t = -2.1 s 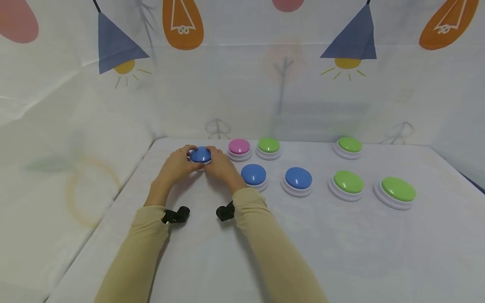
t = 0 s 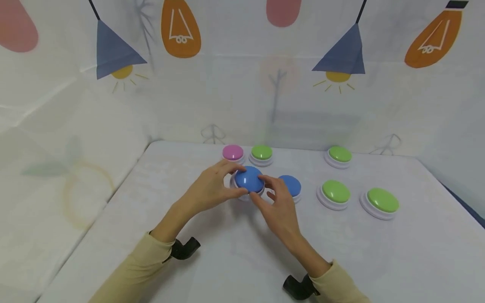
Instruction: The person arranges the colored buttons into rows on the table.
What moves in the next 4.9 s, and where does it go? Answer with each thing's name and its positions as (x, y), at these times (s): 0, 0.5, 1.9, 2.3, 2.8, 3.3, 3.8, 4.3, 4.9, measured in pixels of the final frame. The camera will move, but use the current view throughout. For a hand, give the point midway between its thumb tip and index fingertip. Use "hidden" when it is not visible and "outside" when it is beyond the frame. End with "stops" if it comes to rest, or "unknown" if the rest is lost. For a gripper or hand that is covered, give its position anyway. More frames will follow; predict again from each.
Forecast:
blue button: (248, 181) (247, 196) (239, 219) stops
left hand: (245, 184) (243, 199) (237, 220) (237, 222) (238, 222) (236, 221) (236, 215) (245, 196) (255, 171)
right hand: (255, 186) (254, 201) (249, 223) (248, 225) (248, 225) (248, 224) (247, 218) (251, 204) (267, 170)

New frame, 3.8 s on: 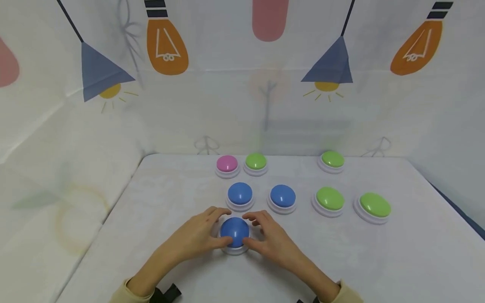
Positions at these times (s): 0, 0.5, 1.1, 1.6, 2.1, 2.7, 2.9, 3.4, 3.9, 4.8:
left hand: (232, 230) (241, 211) (249, 184) (253, 166) (257, 162) (256, 164) stops
right hand: (243, 232) (246, 218) (260, 183) (262, 160) (261, 159) (259, 164) stops

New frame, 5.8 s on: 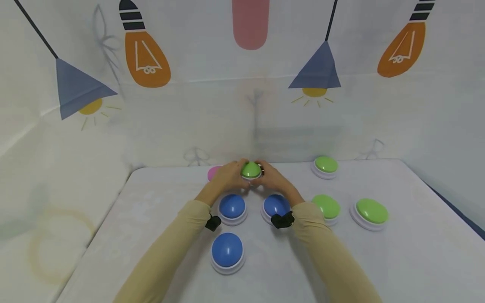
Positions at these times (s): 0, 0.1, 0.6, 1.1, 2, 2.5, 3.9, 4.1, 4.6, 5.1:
green button: (251, 172) (251, 171) (250, 173) (254, 177) (258, 189) (259, 196) (278, 229) (281, 234) (284, 244) (283, 250)
left hand: (250, 174) (249, 175) (249, 176) (252, 181) (256, 194) (256, 201) (278, 236) (280, 241) (282, 250) (281, 255)
right hand: (254, 172) (254, 172) (254, 174) (257, 178) (262, 191) (264, 198) (284, 233) (285, 238) (286, 248) (286, 255)

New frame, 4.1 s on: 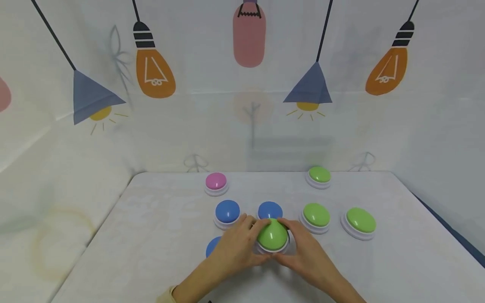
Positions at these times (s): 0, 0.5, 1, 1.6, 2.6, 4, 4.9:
green button: (272, 237) (275, 246) (274, 252) (274, 256) stops
left hand: (272, 243) (273, 252) (273, 257) (274, 262) (275, 262) (267, 255) (254, 225)
right hand: (277, 240) (277, 251) (277, 257) (275, 262) (275, 263) (274, 260) (272, 237)

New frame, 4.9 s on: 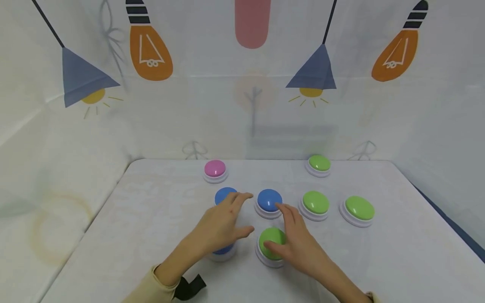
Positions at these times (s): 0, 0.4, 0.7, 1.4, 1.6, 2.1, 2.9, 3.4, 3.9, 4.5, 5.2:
left hand: (254, 215) (244, 205) (233, 196) (222, 179) (219, 175) (217, 174) (215, 172) stops
right hand: (272, 227) (263, 214) (250, 204) (228, 180) (223, 175) (224, 167) (220, 172) stops

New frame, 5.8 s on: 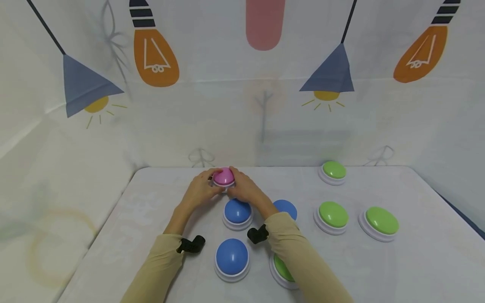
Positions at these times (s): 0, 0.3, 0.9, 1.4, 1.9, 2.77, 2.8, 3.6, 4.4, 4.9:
pink button: (223, 178) (223, 176) (228, 175) (235, 178) (244, 179) (262, 187) (263, 187) (276, 196) (292, 212) (304, 225)
left hand: (222, 180) (222, 179) (226, 177) (232, 179) (240, 181) (260, 191) (260, 191) (274, 200) (290, 219) (303, 233)
right hand: (229, 179) (229, 178) (231, 176) (237, 179) (246, 181) (264, 190) (265, 190) (279, 200) (296, 218) (309, 232)

